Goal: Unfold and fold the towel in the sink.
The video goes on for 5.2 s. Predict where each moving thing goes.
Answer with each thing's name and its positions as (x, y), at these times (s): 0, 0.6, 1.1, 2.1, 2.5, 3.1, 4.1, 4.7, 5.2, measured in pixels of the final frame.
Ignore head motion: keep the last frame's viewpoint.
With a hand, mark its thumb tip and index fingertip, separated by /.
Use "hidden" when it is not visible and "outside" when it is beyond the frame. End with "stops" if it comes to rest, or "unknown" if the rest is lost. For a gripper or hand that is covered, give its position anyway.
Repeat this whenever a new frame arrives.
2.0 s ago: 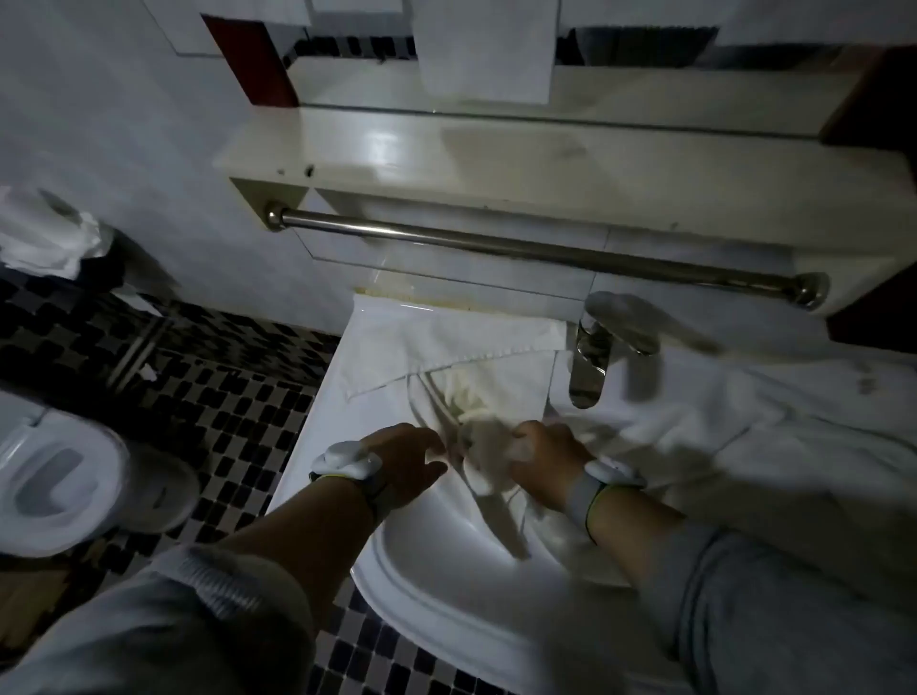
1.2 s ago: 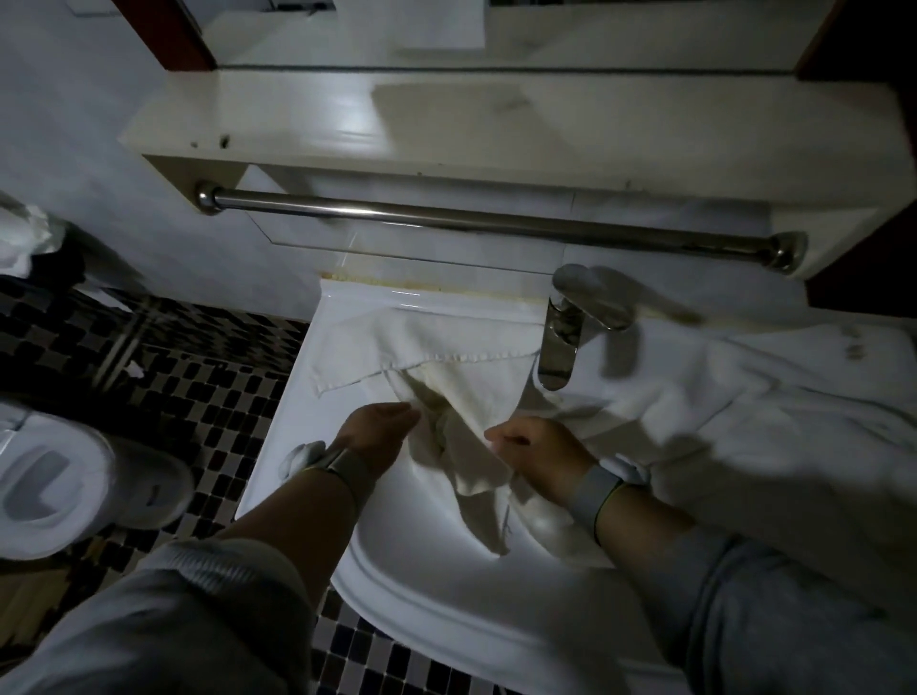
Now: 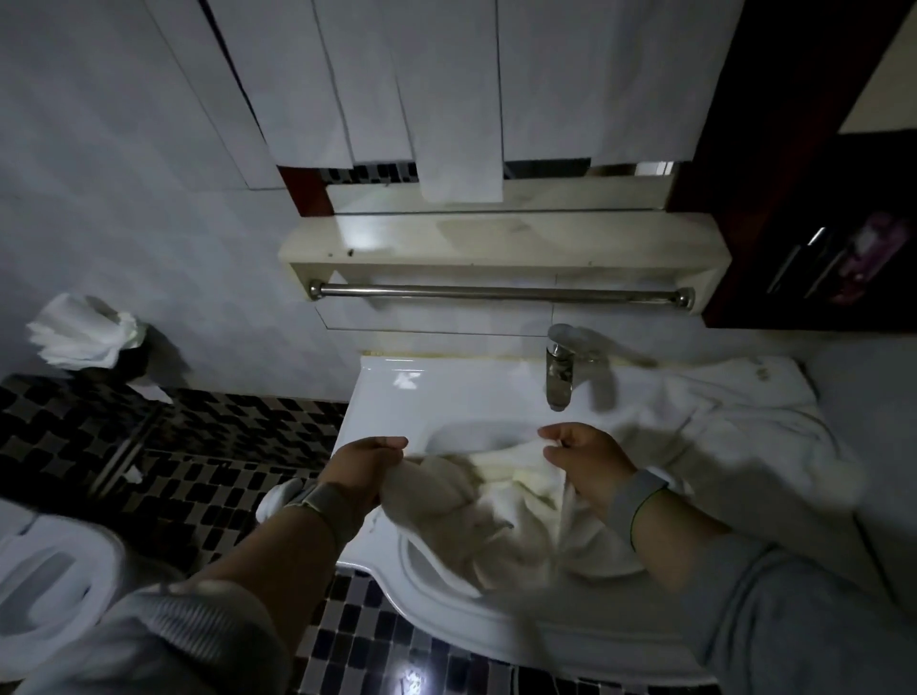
white towel with gold logo: (480, 516) (440, 528) (466, 572) (509, 519) (483, 590) (511, 518) (506, 594) (516, 610) (515, 605)
left hand: (400, 456)/(412, 445) (342, 466)/(329, 489) (357, 480)/(352, 495) unknown
right hand: (549, 448)/(541, 431) (611, 459)/(609, 439) (617, 542)/(619, 545) (634, 553)/(656, 549) (608, 587)/(631, 583) (672, 458)/(676, 461) (643, 613)/(649, 586) (653, 625)/(677, 622) (637, 610)/(661, 613)

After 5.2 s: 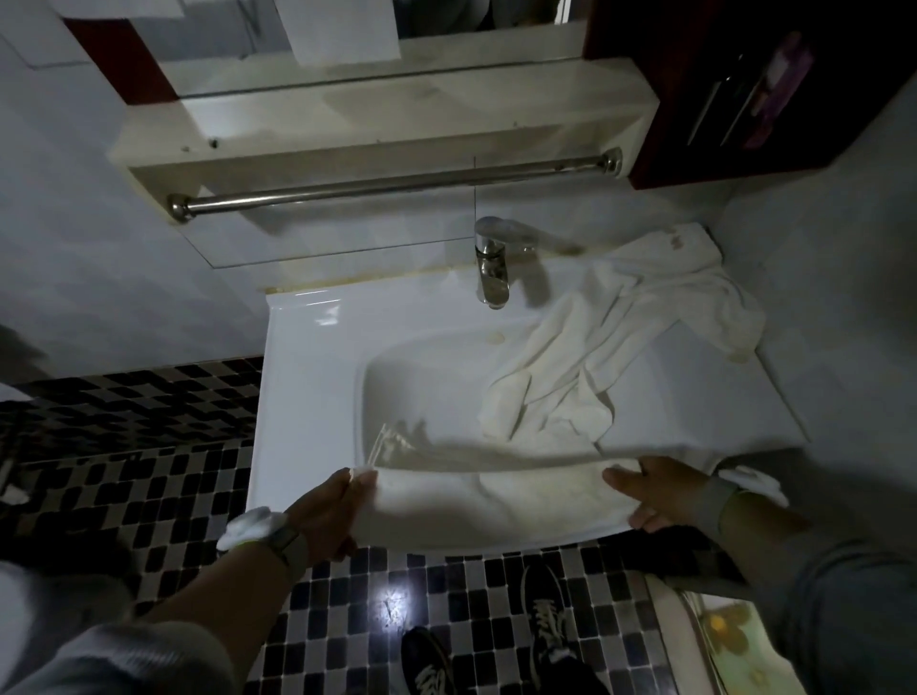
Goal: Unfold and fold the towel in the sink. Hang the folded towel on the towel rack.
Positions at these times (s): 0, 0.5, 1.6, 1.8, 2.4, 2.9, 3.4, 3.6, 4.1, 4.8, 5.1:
white towel with gold logo: (490, 502) (498, 481) (495, 474) (496, 492) (515, 450) (533, 416) (542, 418) (503, 415) (517, 366) (527, 310) (488, 300)
left hand: (371, 470)/(366, 491) (379, 499)/(382, 489) (377, 473)/(376, 465) (392, 509)/(386, 496) (393, 475)/(380, 478) (382, 463)/(380, 456) (526, 409)/(515, 341) (520, 373)/(511, 345) (476, 251)/(481, 268) (436, 194)/(434, 228) (392, 192)/(403, 221)
right hand: (600, 474)/(618, 472) (614, 476)/(619, 473) (603, 469)/(615, 456) (602, 487)/(603, 468) (617, 400)/(625, 402) (562, 317)/(567, 306) (464, 323)/(465, 295) (464, 281)/(470, 251) (578, 192)/(557, 284) (552, 201)/(529, 218) (510, 203)/(493, 215)

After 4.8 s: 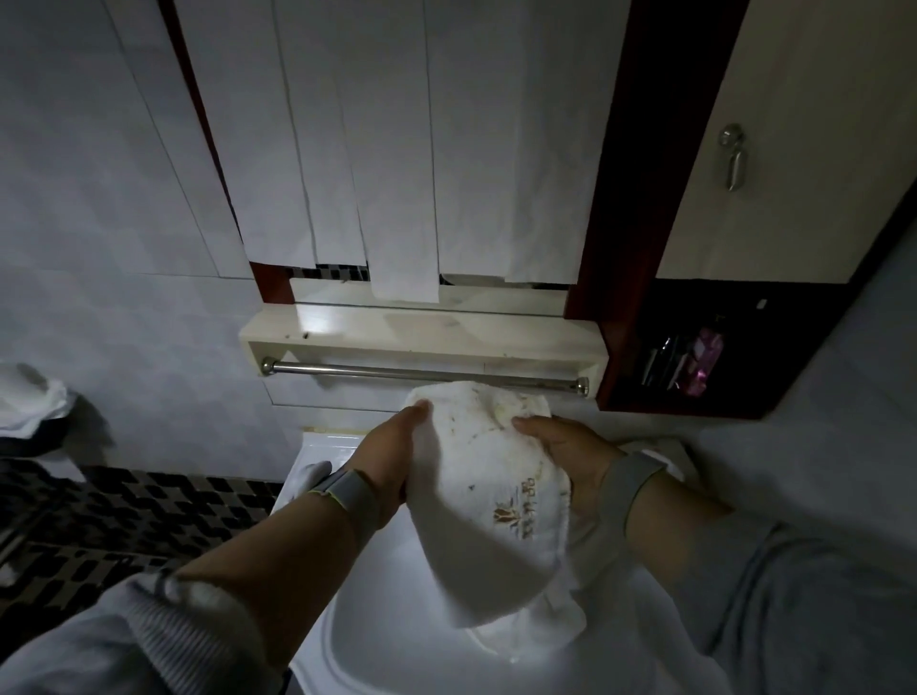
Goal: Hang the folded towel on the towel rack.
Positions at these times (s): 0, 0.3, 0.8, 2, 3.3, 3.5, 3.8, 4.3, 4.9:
white towel with gold logo: (484, 494) (458, 481) (386, 456) (338, 420) (326, 406) (326, 409) (321, 403) (317, 410) (328, 404)
left hand: (430, 402)/(430, 419) (403, 395)/(410, 410) (342, 379)/(347, 396) (295, 352)/(307, 358) (302, 385)/(306, 387) (310, 400)/(316, 387) (306, 396)/(312, 395) (305, 427)/(305, 421) (354, 476)/(343, 499)
right hand: (509, 419)/(500, 424) (482, 414)/(475, 417) (417, 406)/(412, 400) (354, 390)/(354, 400) (334, 369)/(337, 343) (327, 367)/(339, 344) (316, 375)/(325, 341) (325, 386)/(314, 343) (404, 456)/(390, 421)

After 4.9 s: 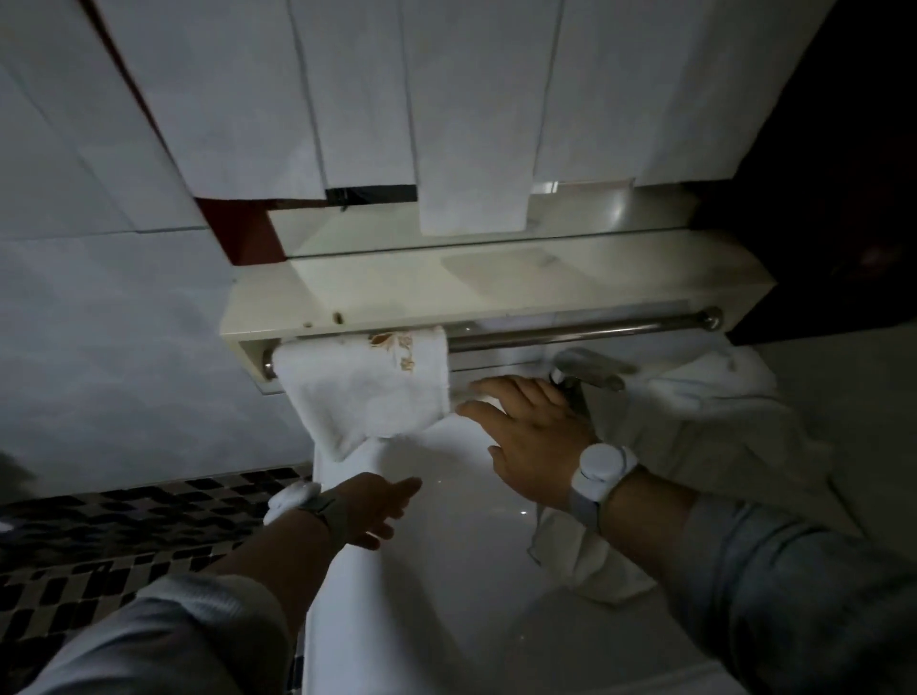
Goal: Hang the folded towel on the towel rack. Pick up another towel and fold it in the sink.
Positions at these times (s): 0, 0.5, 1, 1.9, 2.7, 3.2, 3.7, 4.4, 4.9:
white towel: (688, 437) (688, 437) (688, 437) (711, 442) (733, 490) (634, 535) (622, 605) (640, 546) (640, 622)
left hand: (419, 478)/(407, 504) (619, 480)/(604, 486) (682, 431)/(668, 434) (717, 436)/(712, 437) (743, 466)/(703, 461) (565, 532)/(549, 509) (503, 571)/(479, 573) (509, 474)/(488, 474) (517, 640)/(499, 615)
right hand: (501, 453)/(467, 409) (687, 472)/(664, 433) (732, 470)/(724, 441) (712, 452)/(697, 451) unknown

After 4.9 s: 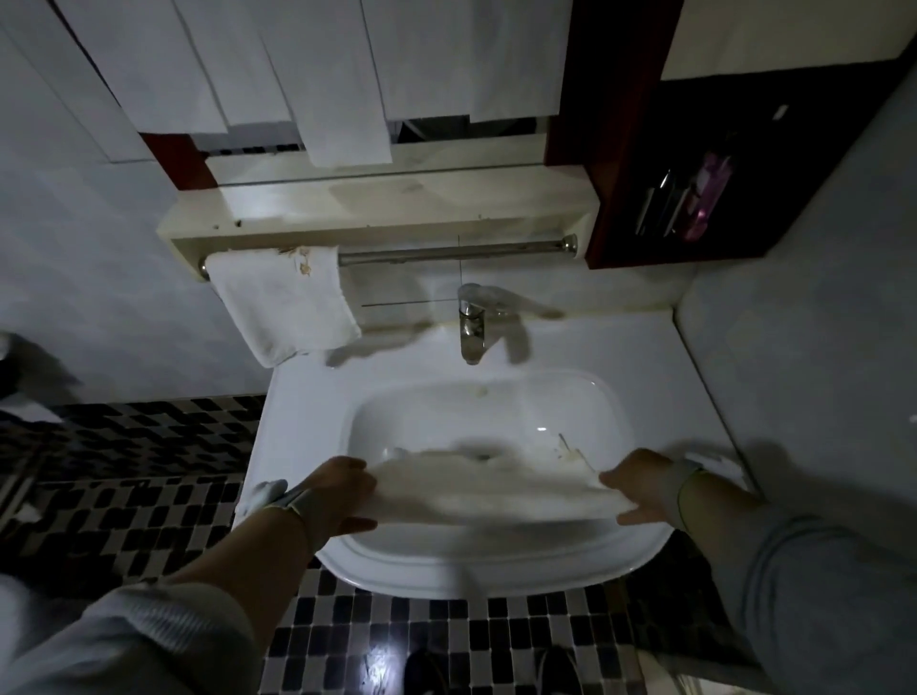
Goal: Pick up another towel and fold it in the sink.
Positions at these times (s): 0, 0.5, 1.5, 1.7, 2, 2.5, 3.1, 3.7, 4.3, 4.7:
white towel: (490, 490) (499, 520) (488, 521) (493, 508) (489, 511) (491, 528) (481, 531) (474, 520) (482, 500) (509, 463)
left hand: (377, 483)/(372, 469) (371, 518)/(388, 510) (356, 529)/(358, 520) (370, 504)/(367, 504) (368, 484)/(372, 502) (379, 537)/(376, 524) (372, 549)/(373, 540) (372, 519)/(379, 517) (376, 517)/(360, 527) (391, 503)/(390, 489)
right hand: (596, 483)/(608, 485) (604, 470)/(618, 487) (609, 531)/(609, 507) (599, 498)/(617, 491) (599, 476)/(612, 492) (602, 517)/(604, 504) (590, 535)/(599, 528) (574, 517)/(577, 508) (571, 477)/(584, 481) (561, 404)/(563, 410)

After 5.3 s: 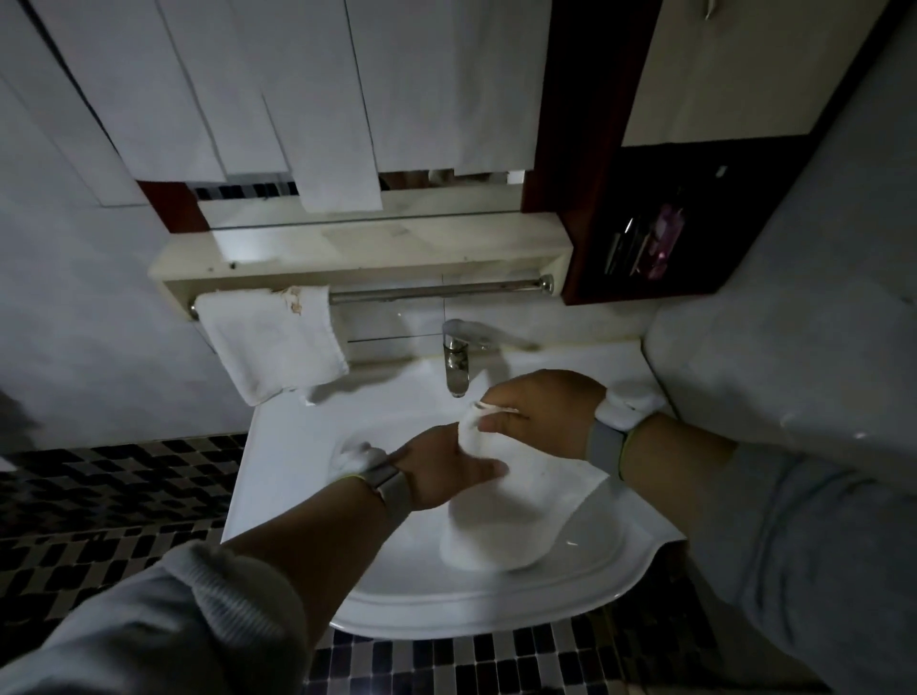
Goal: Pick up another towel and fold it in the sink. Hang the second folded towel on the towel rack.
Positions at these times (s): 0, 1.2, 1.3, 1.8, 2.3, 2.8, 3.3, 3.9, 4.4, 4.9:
white towel: (516, 494) (490, 417) (482, 406) (391, 379) (399, 338) (415, 339) (403, 336) (408, 330) (414, 333) (417, 336)
left hand: (510, 463)/(500, 437) (443, 350)/(450, 366) (461, 357)/(453, 360) (356, 302)/(377, 324) (357, 278)/(373, 307) (377, 320)/(388, 324) (363, 286)/(365, 285) (385, 309)/(391, 324) (404, 329)/(401, 315) (401, 337)/(402, 341)
right hand: (477, 418)/(486, 415) (499, 348)/(483, 336) (475, 337)/(462, 329) (411, 318)/(423, 326) (430, 290)/(432, 302) (427, 278)/(424, 295) (427, 296)/(423, 299) (435, 296)/(436, 295) (433, 326)/(439, 313) (427, 344)/(446, 331)

